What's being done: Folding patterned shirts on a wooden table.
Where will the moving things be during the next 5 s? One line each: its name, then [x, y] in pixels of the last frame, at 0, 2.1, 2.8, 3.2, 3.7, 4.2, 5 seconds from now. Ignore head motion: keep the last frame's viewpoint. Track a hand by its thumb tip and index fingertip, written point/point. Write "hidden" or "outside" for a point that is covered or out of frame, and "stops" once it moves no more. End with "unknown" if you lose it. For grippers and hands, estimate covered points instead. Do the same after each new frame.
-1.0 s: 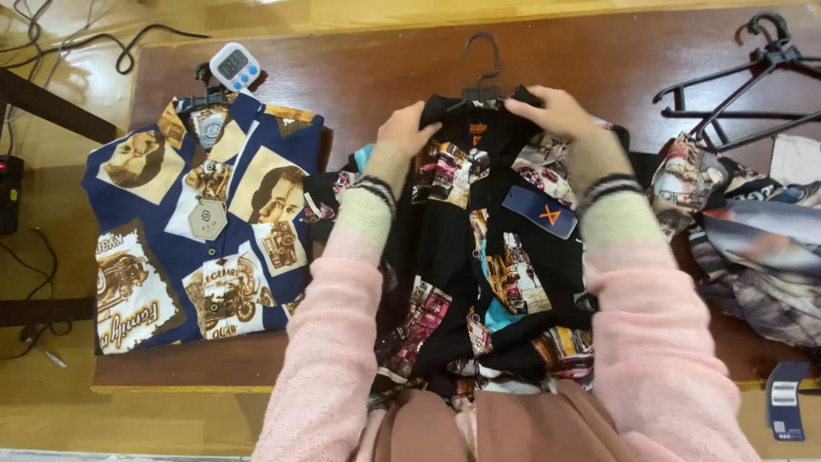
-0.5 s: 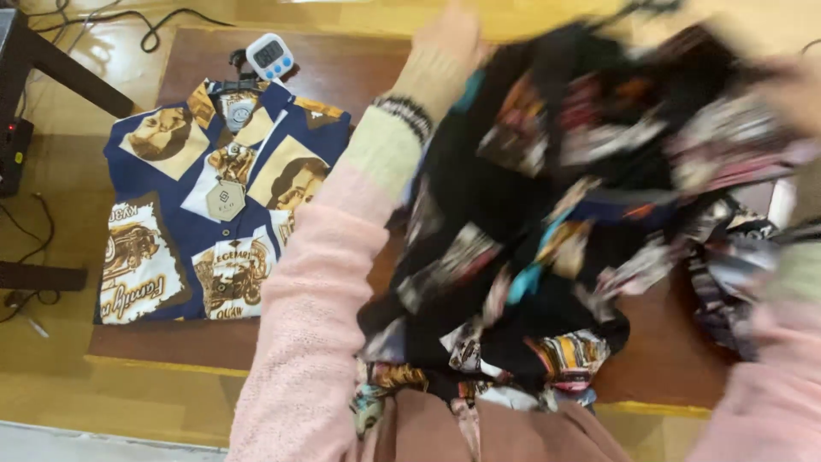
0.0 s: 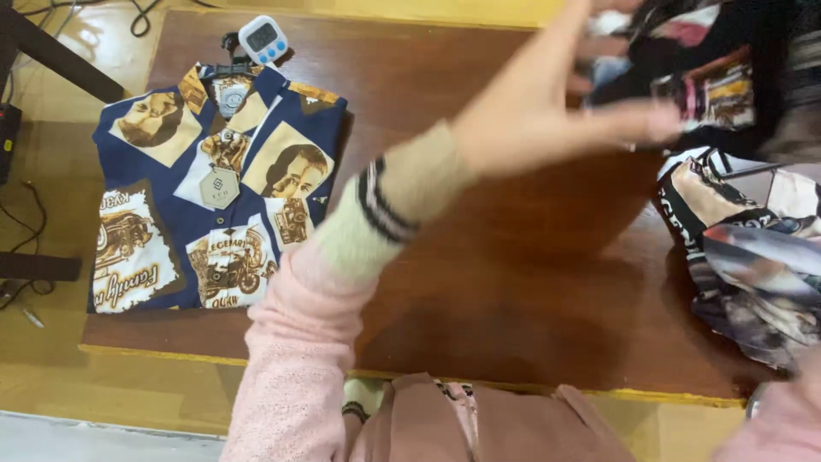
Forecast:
black picture-print shirt on a hanger: hidden [539, 146] [539, 166] [542, 158] [530, 168] [537, 184] [526, 192]
left hand: [649, 127]/outside [337, 143]/[337, 104] [325, 203]/[308, 212] [295, 189]/[305, 183] [339, 255]/[340, 248] [321, 269]/[319, 242] [329, 283]/[320, 248]

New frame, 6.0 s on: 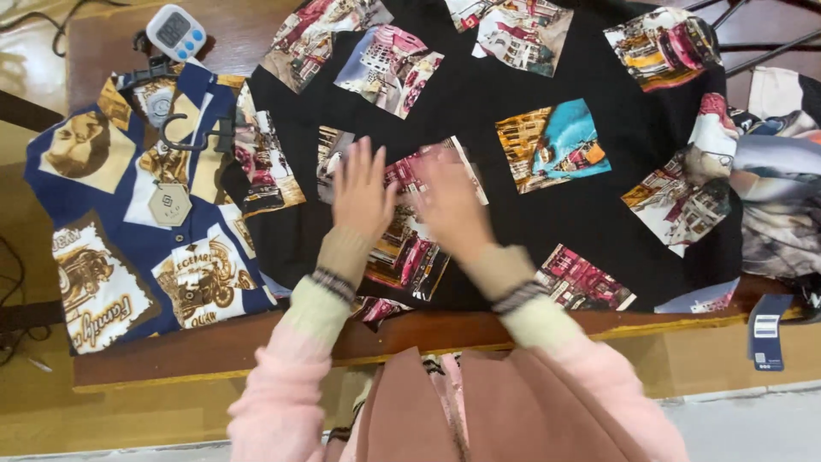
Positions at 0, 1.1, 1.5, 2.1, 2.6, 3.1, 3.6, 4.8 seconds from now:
black picture-print shirt on a hanger: [485, 160] [490, 149] [488, 159] [489, 157] [486, 154] [471, 148] [468, 154] [446, 174]
left hand: [397, 183]/[381, 146] [363, 92]/[340, 63] [418, 89]/[399, 54] [404, 80]/[381, 49] [423, 185]/[404, 139] [349, 186]/[324, 150] [348, 190]/[324, 155] [190, 184]/[186, 186]
right hand: [405, 195]/[420, 158] [657, 71]/[680, 61] [459, 84]/[467, 53] [487, 90]/[502, 61] [485, 190]/[499, 148] [772, 35]/outside [676, 48]/[683, 32] [556, 252]/[558, 218]

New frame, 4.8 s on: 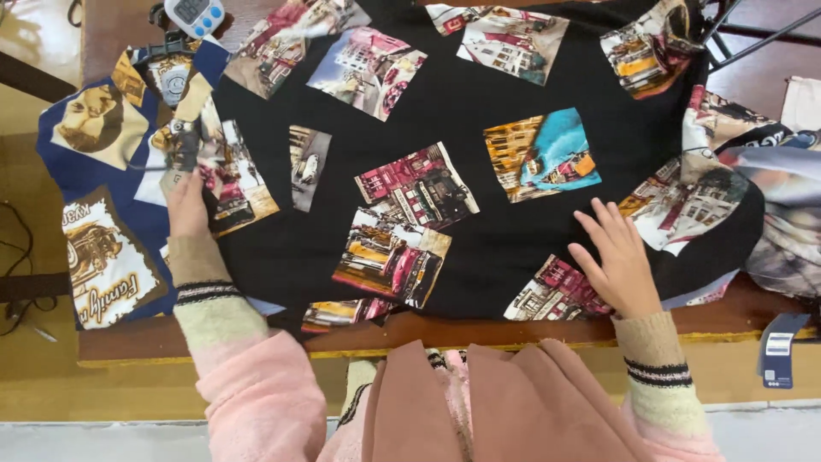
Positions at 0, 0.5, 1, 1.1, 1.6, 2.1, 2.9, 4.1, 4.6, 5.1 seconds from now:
black picture-print shirt on a hanger: [462, 164] [464, 163] [460, 158] [463, 160] [460, 163] [461, 166] [471, 148] [465, 145] [466, 142] [461, 148]
left hand: [203, 165]/[198, 167] [286, 301]/[274, 330] [282, 297]/[300, 304] [297, 316]/[306, 326] [280, 313]/[285, 295] [241, 302]/[241, 302] [277, 215]/[277, 184] [279, 218]/[265, 193] [236, 274]/[249, 258] [235, 285]/[247, 280]
right hand: [571, 248]/[575, 214] [673, 278]/[717, 288] [694, 285]/[710, 282] [690, 297]/[716, 300] [709, 313]/[749, 279] [703, 299]/[746, 258] [457, 243]/[460, 208] [688, 211]/[696, 220] [795, 291]/[801, 286] [745, 326]/[749, 318]

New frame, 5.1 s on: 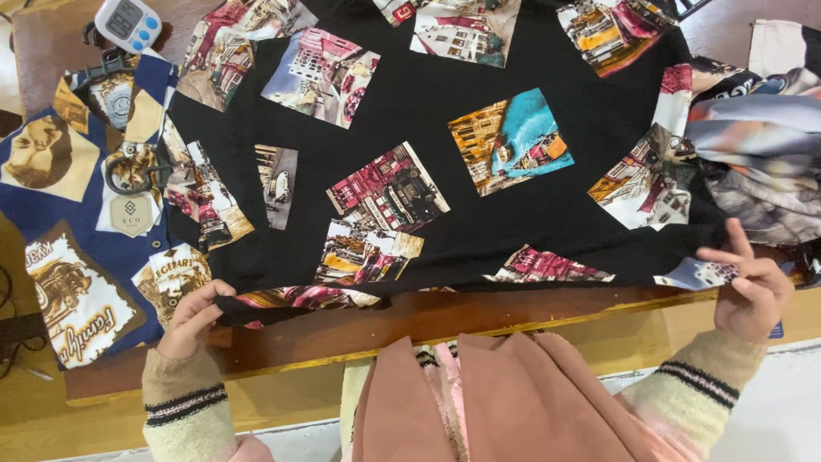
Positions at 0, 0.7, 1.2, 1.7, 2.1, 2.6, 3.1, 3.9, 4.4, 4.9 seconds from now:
left hand: [222, 309]/[234, 301] [228, 251]/[235, 250] [238, 248]/[240, 243] [237, 249]/[240, 243] [242, 236]/[233, 235] [241, 238]/[231, 238] [227, 247]/[201, 234] [260, 211]/[247, 200] [281, 196]/[259, 175] [283, 219]/[252, 190]
right hand: [739, 292]/[741, 284] [712, 198]/[713, 195] [700, 178]/[710, 186] [690, 147]/[700, 149] [502, 226]/[503, 197] [605, 205]/[629, 174] [588, 184]/[601, 154] [368, 219]/[354, 201] [373, 210]/[356, 204] [378, 209]/[365, 196]

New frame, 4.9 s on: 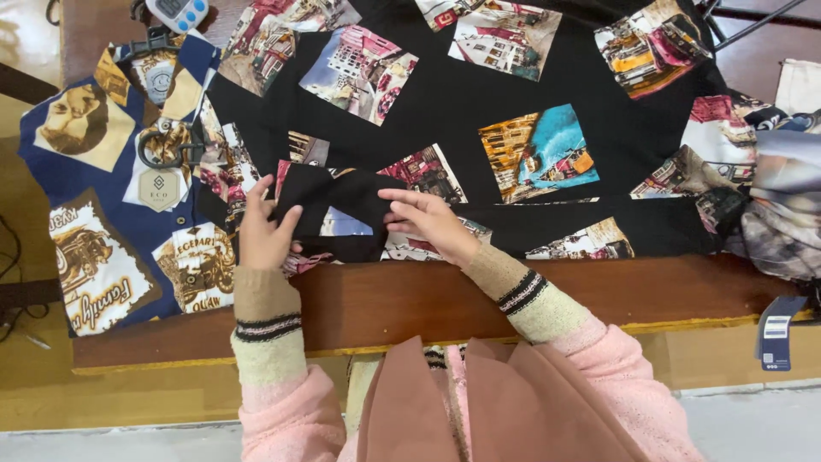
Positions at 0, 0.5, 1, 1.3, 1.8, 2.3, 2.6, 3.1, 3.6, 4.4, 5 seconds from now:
black picture-print shirt on a hanger: [458, 137] [458, 135] [456, 138] [458, 138] [456, 142] [457, 145] [458, 146] [457, 160] [454, 203] [456, 198] [456, 190]
left hand: [298, 209]/[270, 177] [365, 211]/[341, 176] [378, 213]/[344, 177] [378, 212]/[345, 177] [347, 215]/[301, 178] [230, 201]/[189, 204] [254, 217]/[205, 213] [196, 240]/[166, 216] [206, 301]/[182, 284] [244, 87]/[198, 48] [236, 59]/[228, 54]
right hand: [395, 207]/[383, 193] [367, 231]/[367, 191] [594, 191]/[634, 164] [426, 246]/[433, 199] [637, 229]/[667, 194] [698, 240]/[716, 262] [693, 245]/[695, 272] [737, 257]/[736, 258] [706, 295]/[717, 313] [624, 39]/[620, 13] [547, 67]/[545, 29]

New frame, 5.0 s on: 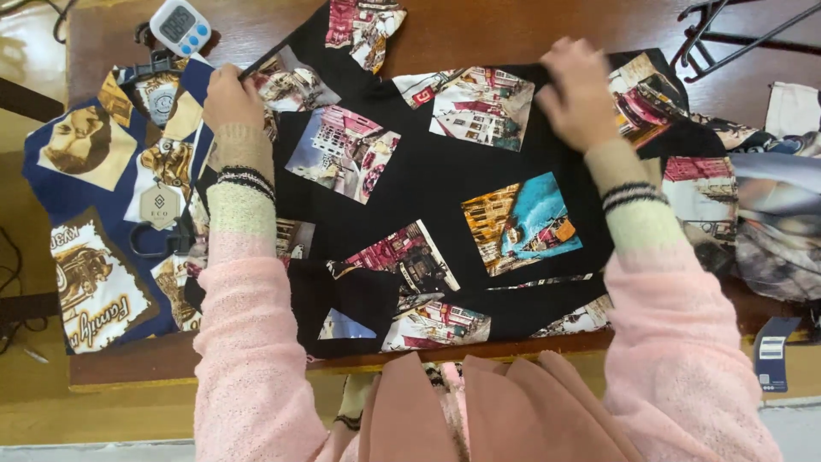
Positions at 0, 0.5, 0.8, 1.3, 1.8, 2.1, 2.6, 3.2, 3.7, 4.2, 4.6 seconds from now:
black picture-print shirt on a hanger: [455, 208] [459, 212] [456, 207] [455, 214] [459, 217] [462, 226] [461, 232] [453, 229] [473, 225] stops
left hand: [245, 82]/[238, 76] [392, 141]/[379, 96] [392, 144]/[379, 102] [310, 113]/[293, 99] [245, 91]/[247, 75] [251, 191]/[267, 184] [231, 168]/[243, 168] [353, 176]/[316, 126] [237, 108]/[226, 104] [229, 106]/[244, 100] [295, 157]/[281, 151]
right hand: [542, 92]/[540, 57] [485, 135]/[490, 96] [598, 98]/[626, 66] [567, 88]/[562, 56] [624, 87]/[621, 89] [646, 138]/[638, 136] [645, 143]/[618, 136] [624, 137]/[652, 113] [371, 151]/[370, 141] [342, 169]/[346, 165] [334, 161]/[349, 115]

